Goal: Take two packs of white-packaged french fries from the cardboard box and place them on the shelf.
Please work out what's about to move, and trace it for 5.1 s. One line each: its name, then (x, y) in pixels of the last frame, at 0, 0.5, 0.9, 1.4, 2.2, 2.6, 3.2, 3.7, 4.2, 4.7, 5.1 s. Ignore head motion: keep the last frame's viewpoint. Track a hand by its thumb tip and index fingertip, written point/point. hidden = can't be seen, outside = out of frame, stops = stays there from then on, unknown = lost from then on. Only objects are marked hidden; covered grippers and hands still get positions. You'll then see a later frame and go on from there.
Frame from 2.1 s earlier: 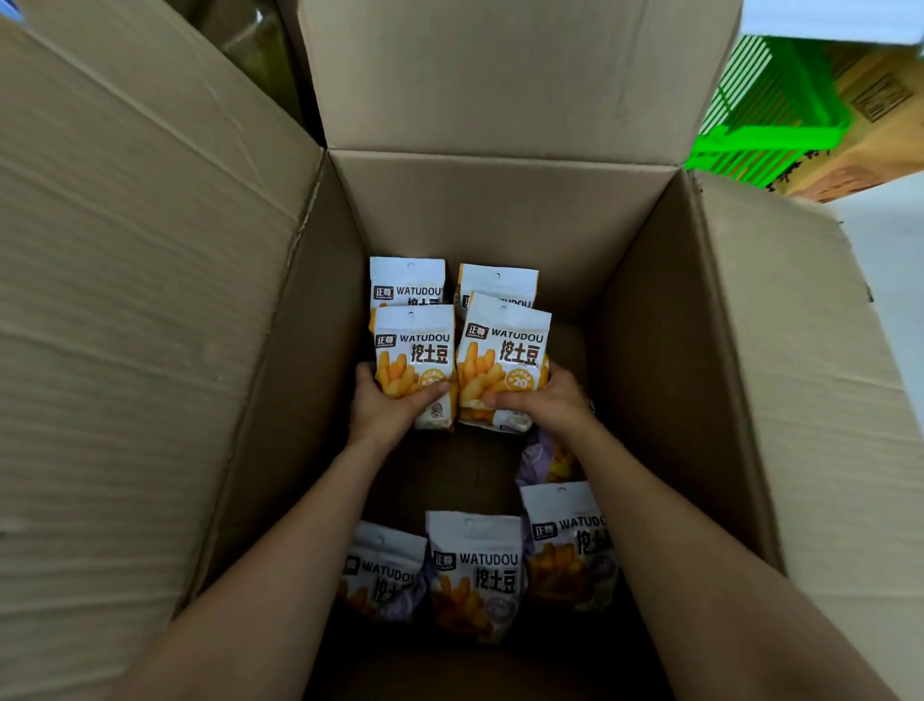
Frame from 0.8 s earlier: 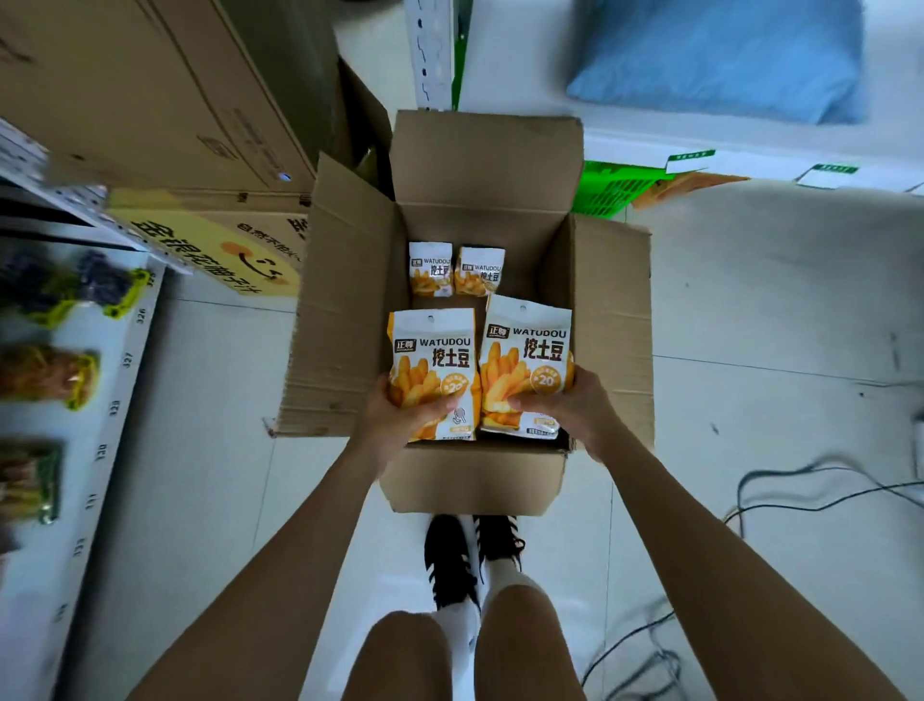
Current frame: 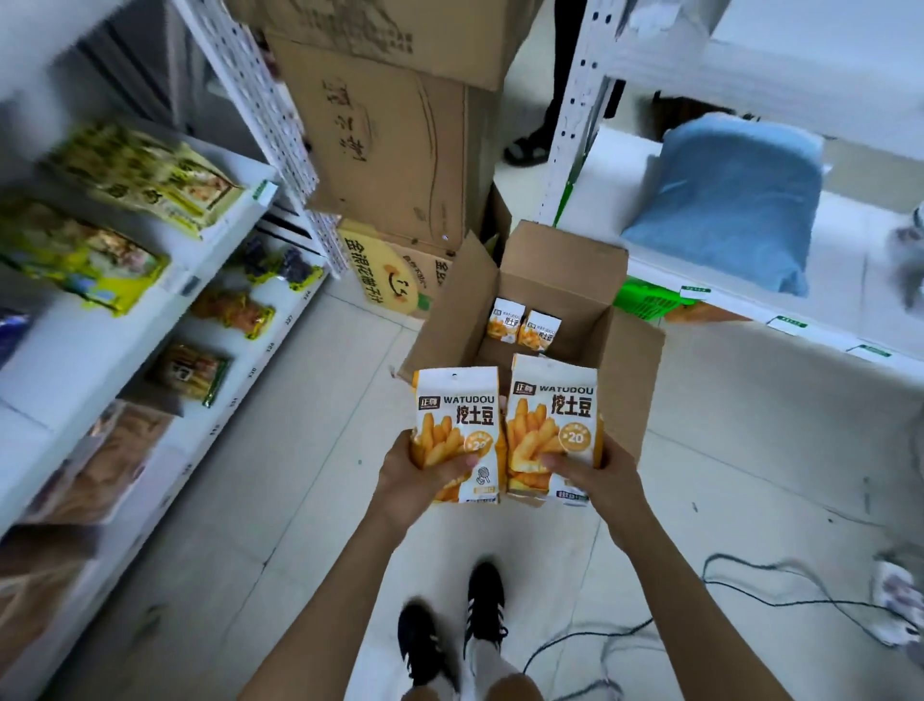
white and orange fries pack: (456, 434) (186, 588) outside outside outside outside outside outside outside outside outside
white and orange fries pack: (552, 429) (304, 541) outside outside outside outside outside outside outside outside outside
left hand: (476, 457)/(443, 436) (221, 623)/(186, 595) outside outside outside outside outside outside outside outside outside
right hand: (540, 464)/(554, 430) (307, 582)/(330, 521) outside outside outside outside outside outside outside outside outside

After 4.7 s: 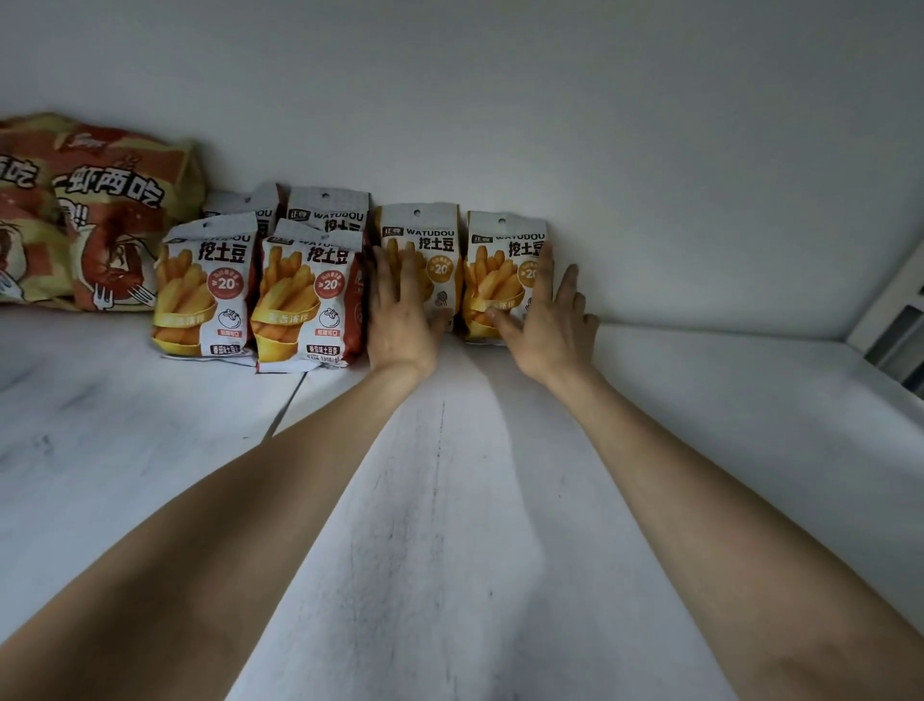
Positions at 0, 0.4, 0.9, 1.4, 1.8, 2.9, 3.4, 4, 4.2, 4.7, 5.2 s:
left hand: (441, 306)/(404, 245) (452, 370)/(414, 308) (358, 501)/(332, 416) outside unknown
right hand: (490, 306)/(551, 245) (510, 361)/(549, 298) (479, 489)/(531, 396) outside unknown

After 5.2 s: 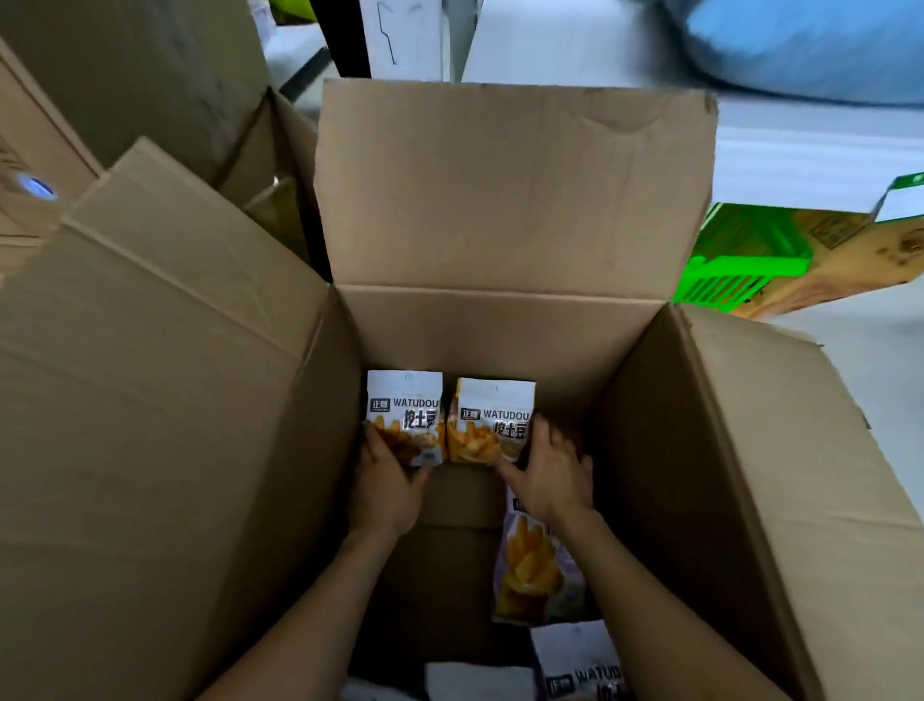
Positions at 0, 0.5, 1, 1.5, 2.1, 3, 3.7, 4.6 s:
white and orange fries pack: (404, 418) (426, 418) (421, 436) (422, 454) hidden hidden hidden hidden
white and orange fries pack: (491, 422) (502, 422) (510, 423) (573, 438) hidden hidden hidden hidden
left hand: (431, 457)/(362, 417) (436, 442)/(405, 427) (438, 453)/(415, 440) (451, 475)/(399, 454) unknown
right hand: (492, 448)/(533, 415) (492, 434)/(516, 411) (499, 427)/(523, 411) (545, 453)/(578, 433) unknown

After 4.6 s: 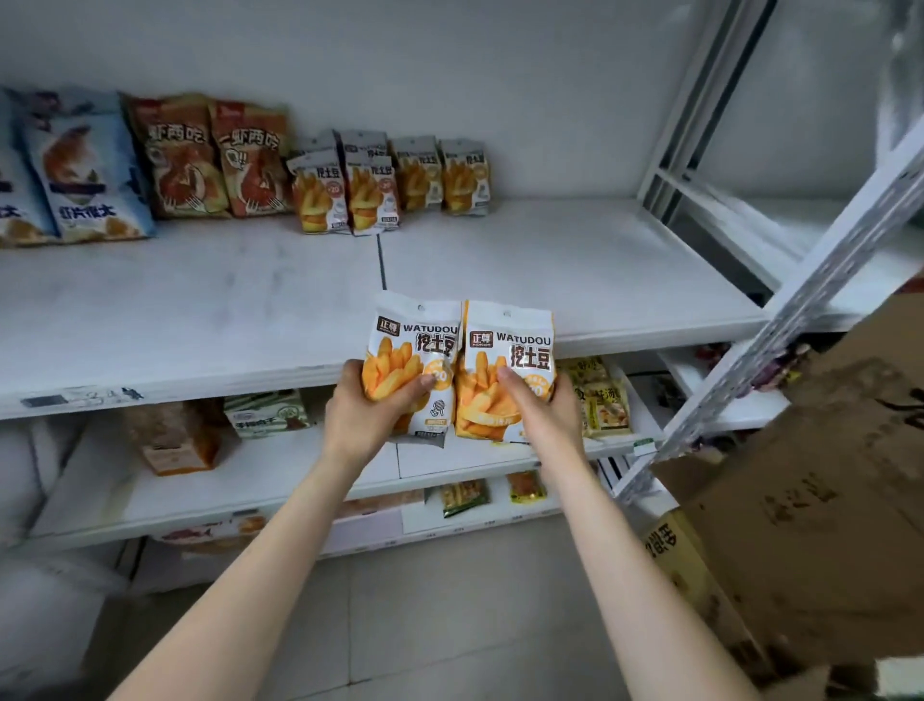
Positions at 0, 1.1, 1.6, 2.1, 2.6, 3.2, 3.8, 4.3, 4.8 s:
white and orange fries pack: (413, 367) (438, 203) (431, 196) (434, 194) (431, 191) stops
white and orange fries pack: (505, 371) (488, 200) (477, 192) stops
left hand: (430, 375)/(388, 369) (454, 200)/(413, 198) (442, 191)/(409, 191) (447, 204)/(408, 171) (444, 216)/(409, 174) (442, 246)/(412, 208) (462, 287)/(439, 244) (490, 369)/(467, 317) (536, 528)/(534, 455)
right hand: (495, 367)/(520, 364) (486, 198)/(500, 189) (476, 185)/(489, 179) (475, 203)/(501, 174) (464, 215)/(486, 178) (479, 237)/(495, 200) (499, 291)/(512, 256) (539, 377)/(559, 333) (599, 550)/(642, 502)

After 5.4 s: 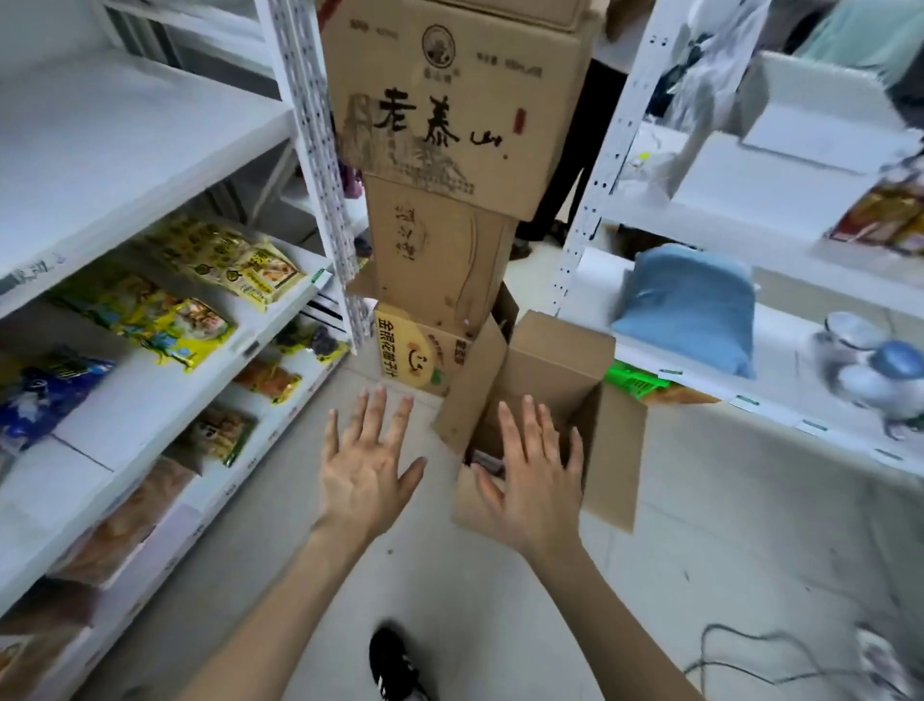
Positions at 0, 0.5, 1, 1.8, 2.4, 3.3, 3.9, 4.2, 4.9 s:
white and purple fries pack: hidden (491, 466) (491, 466) (491, 466) (483, 471) (498, 457) (518, 439) (524, 426) (521, 400)
white and purple fries pack: hidden (519, 474) (519, 474) (519, 474) (513, 476) (528, 468) (556, 456) (570, 443) (594, 409)
left hand: (423, 452)/(398, 402) (529, 541)/(517, 476) (537, 490)/(513, 449) (510, 470)/(488, 443) (485, 480)/(474, 458) (507, 455)/(494, 443) (530, 435)/(508, 434) (535, 426)/(521, 424) (533, 399)/(508, 389)
right hand: (481, 459)/(508, 414) (614, 557)/(647, 522) (602, 499)/(634, 485) (529, 474)/(546, 464) (510, 480)/(524, 470) (524, 469)/(533, 465) (549, 448)/(566, 451) (565, 437)/(582, 437) (583, 402)/(607, 391)

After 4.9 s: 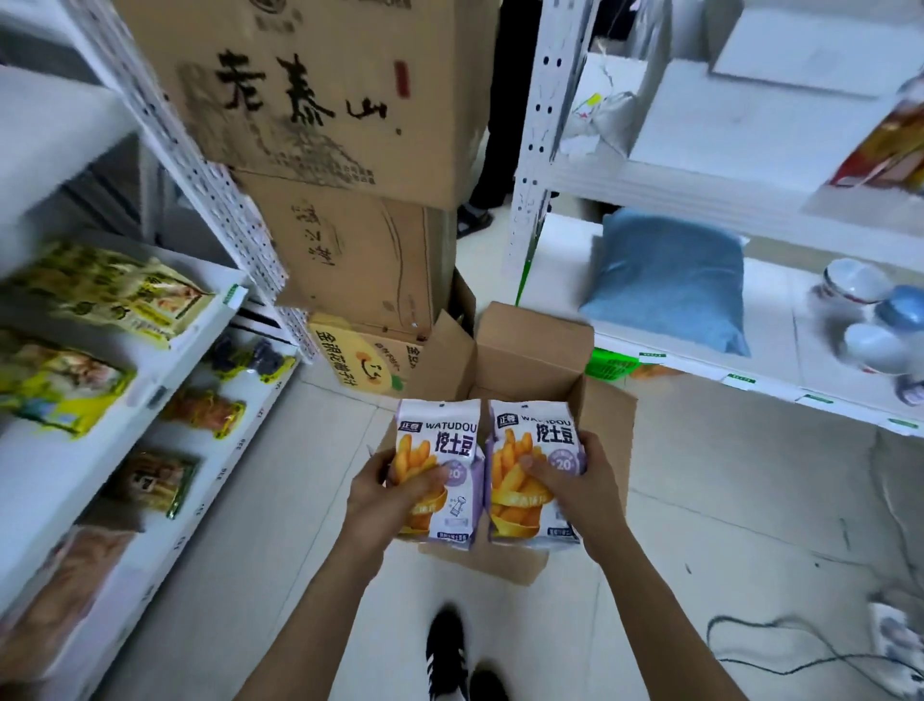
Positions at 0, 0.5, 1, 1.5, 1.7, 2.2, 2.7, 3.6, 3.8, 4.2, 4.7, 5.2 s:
white and purple fries pack: (437, 473) (83, 677) outside outside outside outside outside outside outside outside outside outside
white and purple fries pack: (534, 473) (260, 586) outside outside outside outside outside outside outside outside outside outside
left hand: (450, 473)/(423, 454) (125, 651)/(94, 613) outside outside outside outside outside outside outside outside outside outside
right hand: (521, 460)/(554, 434) (253, 557)/(301, 477) outside outside outside outside outside outside outside outside outside outside

